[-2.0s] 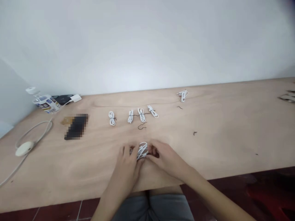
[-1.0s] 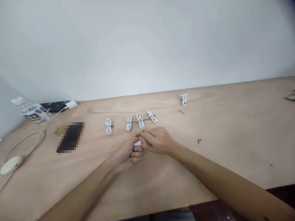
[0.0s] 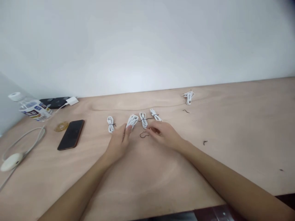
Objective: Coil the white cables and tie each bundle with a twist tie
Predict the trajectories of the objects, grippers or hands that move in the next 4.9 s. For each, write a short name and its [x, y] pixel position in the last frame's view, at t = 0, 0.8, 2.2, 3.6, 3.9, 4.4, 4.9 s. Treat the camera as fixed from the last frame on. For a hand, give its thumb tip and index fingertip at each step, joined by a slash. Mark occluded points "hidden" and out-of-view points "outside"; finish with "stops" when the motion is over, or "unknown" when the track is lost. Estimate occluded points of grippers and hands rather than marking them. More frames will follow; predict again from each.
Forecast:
white cable: [132, 122] [135, 124] [141, 127] [144, 130] [142, 127] stops
left hand: [133, 127]/[132, 136] [135, 125]/[137, 135] [138, 129]/[138, 139] [140, 132]/[141, 143] [137, 129]/[141, 141] [142, 133]/[144, 133] [142, 132]/[144, 129]
right hand: [148, 131]/[146, 130] [143, 132]/[142, 138] [144, 136]/[142, 138] [144, 133]/[143, 132] [145, 131]/[143, 131] [145, 130]/[144, 133] [145, 132]/[144, 130]

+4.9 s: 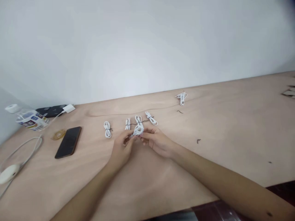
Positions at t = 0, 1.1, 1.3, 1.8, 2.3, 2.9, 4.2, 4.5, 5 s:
white cable: [138, 131] [134, 133] [134, 134] [136, 140] [132, 134] [134, 141] hidden hidden [118, 128]
white cable: [128, 124] [128, 124] [128, 124] [128, 124] [128, 124] [128, 124] [129, 123] [132, 125] [131, 134]
black twist tie: [130, 125] [130, 125] [130, 125] [130, 125] [130, 125] [130, 125] [132, 124] [134, 126] [136, 134]
left hand: [137, 136]/[139, 133] [134, 135]/[137, 133] [137, 138]/[138, 136] [137, 137]/[139, 140] [138, 138]/[136, 137] [138, 139]/[139, 141] [133, 123]/[129, 123] [133, 127]/[132, 121] [133, 136]/[135, 130]
right hand: [140, 135]/[139, 133] [141, 133]/[138, 132] [140, 135]/[138, 133] [143, 138]/[136, 140] [139, 137]/[138, 137] [141, 139]/[138, 144] [147, 127]/[144, 129] [144, 129]/[142, 127] [142, 133]/[142, 134]

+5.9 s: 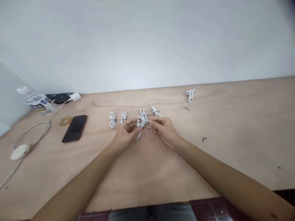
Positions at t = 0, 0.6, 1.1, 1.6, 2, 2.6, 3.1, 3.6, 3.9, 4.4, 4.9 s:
white cable: [140, 125] [137, 123] [143, 127] [147, 137] [145, 137] [141, 127] [142, 126] [144, 127] [144, 127] [142, 126] [140, 126]
black twist tie: [145, 128] [143, 126] [148, 129] [149, 136] [157, 131] [153, 143] stops
left hand: [143, 128]/[144, 120] [141, 124]/[139, 117] [146, 130]/[146, 121] [147, 142]/[142, 130] [147, 143]/[148, 135] [141, 127]/[144, 123] [140, 124]/[144, 125] [141, 125]/[147, 124] [143, 127]/[146, 122] [142, 125]/[144, 124] [139, 123]/[142, 120]
right hand: [149, 122]/[149, 125] [147, 133]/[149, 135] [153, 123]/[153, 127] [148, 125]/[148, 127] [154, 119]/[156, 123] [148, 133]/[146, 134] [145, 127]/[145, 127] [145, 126]/[143, 125] [146, 124]/[146, 123] [146, 125]/[141, 123] [144, 132]/[139, 121]

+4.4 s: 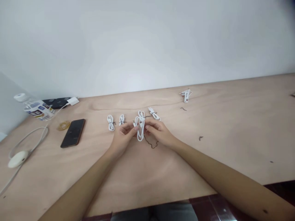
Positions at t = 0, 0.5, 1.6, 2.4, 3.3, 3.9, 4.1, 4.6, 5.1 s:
white cable: [140, 128] [138, 128] [143, 145] [140, 152] [151, 159] [149, 160] [149, 161] [150, 163] [151, 164]
left hand: [140, 127]/[142, 126] [137, 125]/[140, 122] [82, 149]/[87, 146] [50, 168]/[47, 171] [141, 181]/[146, 180] [141, 184]/[147, 182] [141, 184]/[148, 181] [141, 186]/[149, 183] [141, 187]/[149, 187]
right hand: [144, 127]/[139, 125] [142, 133]/[137, 123] [211, 125]/[207, 129] [233, 153]/[232, 155] [149, 181]/[148, 180] [147, 182]/[149, 182] [147, 181]/[149, 183] [149, 184]/[148, 186] [149, 189]/[147, 192]

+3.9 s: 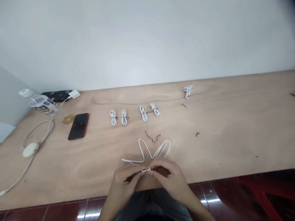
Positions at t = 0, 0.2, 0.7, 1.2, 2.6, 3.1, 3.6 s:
white cable: [150, 153] [150, 154] [151, 156] [152, 156] [147, 160] [139, 157] [149, 134]
left hand: [142, 172]/[148, 171] [142, 173]/[148, 171] [143, 174]/[150, 172] [142, 175]/[149, 175] [143, 173]/[147, 156] [136, 162]/[141, 152] [139, 137]/[139, 139]
right hand: [148, 171]/[149, 172] [148, 171]/[149, 172] [149, 173]/[148, 175] [150, 177]/[148, 179] [153, 161]/[150, 157] [141, 161]/[140, 156] [145, 133]/[145, 138]

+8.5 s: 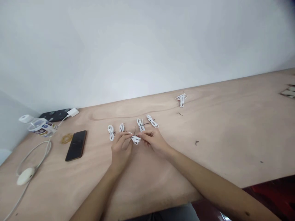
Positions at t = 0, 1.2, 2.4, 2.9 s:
white cable: [136, 139] [134, 138] hidden [129, 127]
white cable: [141, 125] [141, 125] [136, 126] [135, 137]
black twist tie: [135, 131] [136, 138] hidden hidden
left hand: [132, 139]/[134, 136] [136, 139]/[138, 140] [137, 131]/[139, 131] [137, 135]/[138, 139]
right hand: [139, 133]/[140, 140] [138, 137]/[138, 139] [143, 130]/[143, 132] [144, 131]/[142, 129]

